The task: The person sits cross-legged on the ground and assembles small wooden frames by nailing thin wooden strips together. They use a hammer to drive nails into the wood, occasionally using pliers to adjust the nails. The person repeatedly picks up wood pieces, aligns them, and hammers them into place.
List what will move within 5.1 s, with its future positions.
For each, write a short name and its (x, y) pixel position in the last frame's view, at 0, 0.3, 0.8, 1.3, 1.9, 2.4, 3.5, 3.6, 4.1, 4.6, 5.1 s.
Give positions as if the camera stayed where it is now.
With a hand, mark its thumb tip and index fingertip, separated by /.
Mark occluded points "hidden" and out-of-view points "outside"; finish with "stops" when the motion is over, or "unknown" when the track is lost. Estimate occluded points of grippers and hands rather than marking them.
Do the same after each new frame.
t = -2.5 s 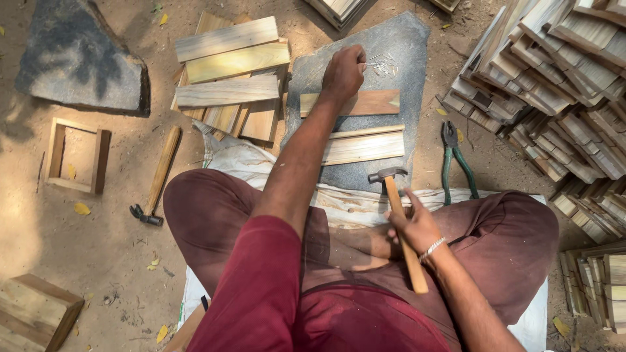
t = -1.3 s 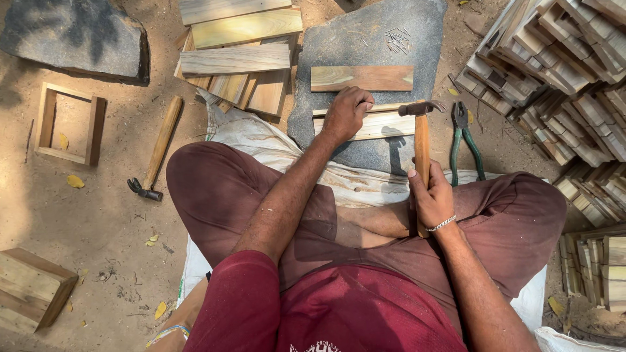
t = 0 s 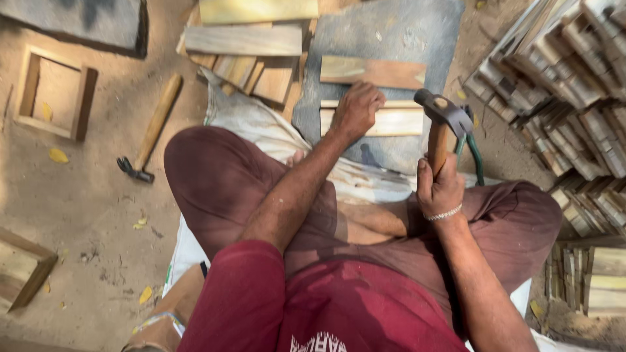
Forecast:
claw hammer with orange wooden handle: (438, 145) (439, 138) (422, 143) (418, 134) (432, 124) (407, 131) (441, 122) (440, 123) (427, 131) (421, 132) (436, 122)
pale yellowish wooden plank: (377, 105) (379, 106) (375, 105) (373, 104) (373, 104) (370, 102) (379, 114) (381, 117) (374, 122) stops
whitish wooden plank: (377, 122) (377, 122) (377, 122) (377, 122) (377, 122) (377, 122) (377, 122) (377, 122) (368, 141) (368, 143) (374, 146)
left hand: (377, 104)/(375, 105) (375, 102)/(374, 102) (373, 106)/(376, 87) (370, 105)/(371, 87) (372, 105)/(371, 89) (369, 106)/(373, 90) (367, 122)/(377, 109) (372, 125)/(380, 111) (341, 135)/(329, 114) (341, 132)/(329, 117) (360, 148)/(357, 117)
right hand: (421, 157)/(428, 153) (420, 152)/(428, 152) (416, 161)/(425, 149) (407, 144)/(418, 141) (419, 135)/(430, 141) (406, 147)/(419, 148) (423, 138)/(428, 143) (421, 140)/(426, 139) (410, 150)/(424, 139) (407, 154)/(424, 141) (421, 141)/(434, 136)

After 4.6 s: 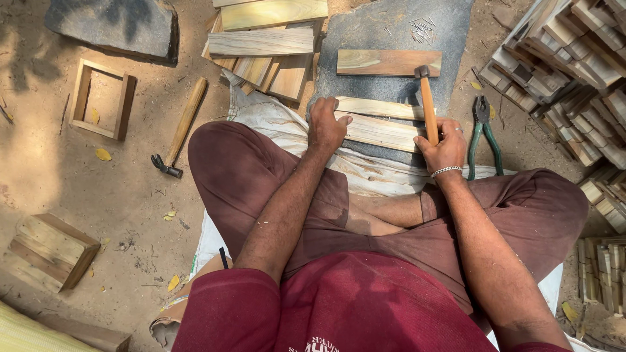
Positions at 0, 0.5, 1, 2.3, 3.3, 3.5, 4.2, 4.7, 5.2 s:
claw hammer with orange wooden handle: (430, 117) (445, 105) (436, 84) (426, 134) (449, 134) (458, 128) (436, 124) stops
reddish-brown wooden plank: (388, 63) (388, 63) (388, 63) (388, 63) (388, 63) (388, 63) (400, 99) (404, 94) (404, 94)
pale yellowish wooden plank: (379, 109) (379, 109) (379, 104) (396, 108) (403, 116) (389, 121) stops
whitish wooden plank: (378, 132) (383, 132) (379, 129) (392, 114) (393, 133) (381, 141) stops
left hand: (350, 119)/(338, 105) (369, 135)/(365, 104) (371, 137)/(377, 115) (346, 113)/(355, 107) (391, 114)/(391, 103) (389, 85)/(389, 61) (379, 99)/(381, 97) (421, 28)/(417, 27) (383, 68)/(385, 65)
right hand: (417, 140)/(433, 126) (430, 126)/(442, 120) (455, 95)/(456, 82) (428, 157)/(439, 142) (440, 150)/(454, 134) (446, 141)/(458, 126) (430, 142)/(445, 120) (428, 143)/(442, 120) (426, 144)/(440, 124)

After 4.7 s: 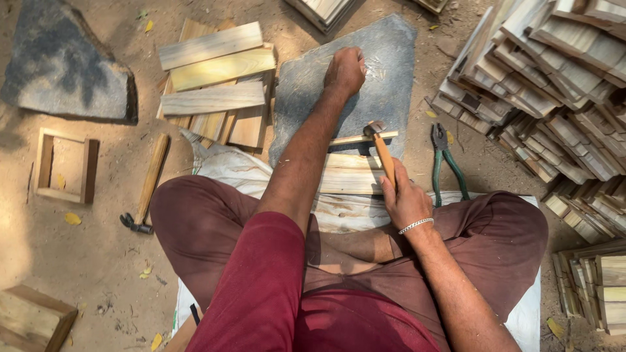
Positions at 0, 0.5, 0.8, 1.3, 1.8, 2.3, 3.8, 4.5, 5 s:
claw hammer with orange wooden handle: (386, 163) (385, 160) (386, 160) (385, 159) (384, 159) (377, 163) (385, 166) (374, 168) (369, 159)
reddish-brown wooden plank: (354, 139) (354, 139) (343, 141) (342, 141) stops
left hand: (363, 68)/(358, 67) (330, 114)/(331, 110) (346, 134)/(345, 134) (345, 133)/(344, 135) (347, 135)/(344, 137) (344, 136)/(342, 137) (344, 138)/(337, 124) (340, 138)/(335, 125) (338, 138)/(335, 127)
right hand: (383, 180)/(393, 156) (382, 179)/(393, 158) (381, 176)/(392, 153) (381, 176)/(391, 154) (381, 177)/(392, 149) (379, 188)/(388, 167) (372, 182)/(398, 154) (370, 181)/(371, 158) (371, 184)/(379, 152)

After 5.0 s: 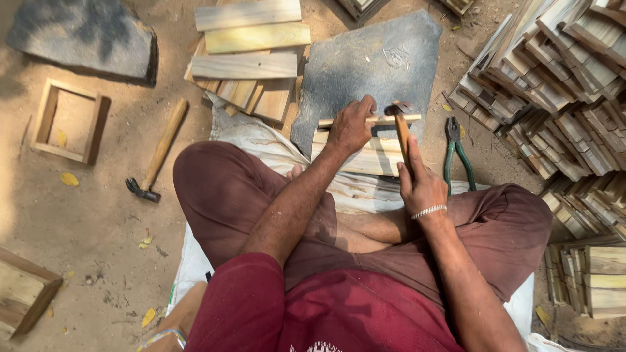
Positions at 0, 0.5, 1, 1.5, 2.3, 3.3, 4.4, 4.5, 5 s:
claw hammer with orange wooden handle: (404, 142) (433, 149) (414, 129) (413, 129) (455, 66) (442, 136) (441, 163) (500, 167) (423, 166)
reddish-brown wooden plank: (372, 120) (372, 111) (367, 120) (367, 120) (367, 120) (390, 104) (382, 135) stops
pale yellowish wooden plank: (372, 144) (372, 144) (365, 144) (364, 142) (367, 141) (381, 133) (376, 144) stops
whitish wooden plank: (366, 163) (366, 163) (363, 163) (363, 162) (367, 160) (372, 151) stops
left hand: (371, 122)/(371, 110) (361, 122)/(373, 110) (341, 140)/(330, 122) (342, 139)/(328, 124) (356, 172)/(361, 129) (358, 121)/(339, 84) (335, 141)/(343, 135) (335, 140)/(343, 134) (337, 132)/(343, 133)
right hand: (401, 167)/(416, 135) (417, 165)/(425, 159) (398, 148)/(412, 131) (397, 151)/(413, 135) (439, 80)/(449, 81) (421, 127)/(428, 122) (432, 189)/(455, 151) (458, 197)/(505, 169) (420, 199)/(437, 160)

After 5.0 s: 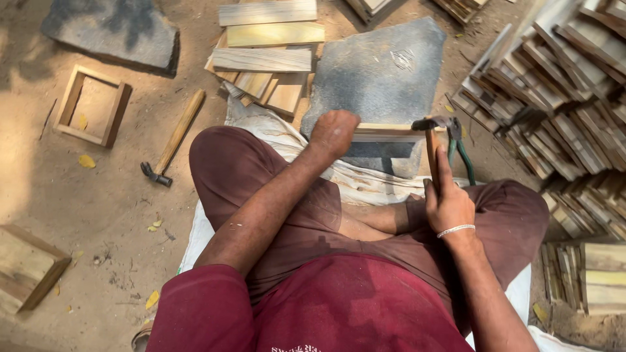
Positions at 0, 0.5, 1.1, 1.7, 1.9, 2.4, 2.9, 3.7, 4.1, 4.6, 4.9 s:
claw hammer with orange wooden handle: (432, 158) (553, 191) (565, 187) (602, 193) (436, 150) (389, 200) stops
reddish-brown wooden plank: (391, 128) (475, 116) (473, 128) (409, 123) (405, 117) (429, 106) outside hidden hidden hidden hidden
pale yellowish wooden plank: (386, 135) hidden hidden hidden hidden (453, 124) outside hidden hidden hidden hidden
whitish wooden plank: (384, 140) hidden hidden hidden hidden (478, 137) outside hidden hidden hidden hidden
light grey wooden plank: (267, 12) (267, 12) (267, 12) (267, 12) (267, 12) (267, 12) (267, 12) (267, 12) (267, 12) (262, 14) (332, 49)
yellow wooden plank: (275, 34) (275, 34) (275, 34) (275, 34) (275, 34) (275, 34) (275, 34) (275, 34) (275, 34) (263, 38) (335, 73)
grey-white grained wooden plank: (262, 60) (262, 60) (262, 60) (262, 60) (262, 60) (262, 60) (262, 60) (262, 60) (262, 60) (263, 60) (333, 98)
left hand: (348, 126)/(353, 127) (477, 124)/(471, 116) (484, 134)/(471, 125) (367, 132)/(371, 127) (362, 130)/(367, 124) (417, 165)/(414, 155) (436, 179)/(439, 167) (284, 83)/(267, 29) (268, 88)/(231, 17) (264, 83)/(215, 17) (324, 113)/(294, 46)
right hand: (429, 192)/(446, 153) (525, 207)/(580, 185) (520, 206)/(581, 183) (518, 197)/(592, 187) (426, 180)/(450, 141) (443, 178)/(448, 160) outside (498, 157)/(537, 136) (321, 74)/(350, 32) (298, 37)/(318, 20) (376, 86)/(386, 69)

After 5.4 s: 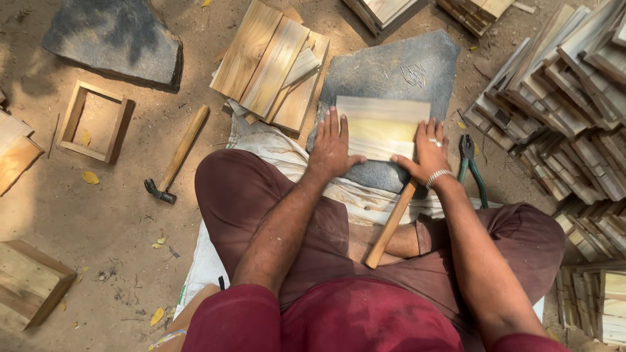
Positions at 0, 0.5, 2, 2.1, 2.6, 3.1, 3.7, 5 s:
claw hammer with orange wooden handle: (394, 217) (394, 217) (424, 216) (422, 217) (442, 216) (451, 172) (433, 156) (419, 153)
left hand: (367, 159)/(341, 114) (361, 156)/(335, 109) (413, 62)/(411, 61) (411, 59)/(409, 58) (393, 84)/(398, 79) (379, 124)/(378, 126) stops
right hand: (391, 159)/(425, 121) (392, 152)/(427, 115) (410, 205)/(443, 180) (412, 206)/(442, 184) (432, 206)/(450, 184) (436, 188)/(459, 162) (424, 176)/(432, 157) (412, 172)/(424, 174)

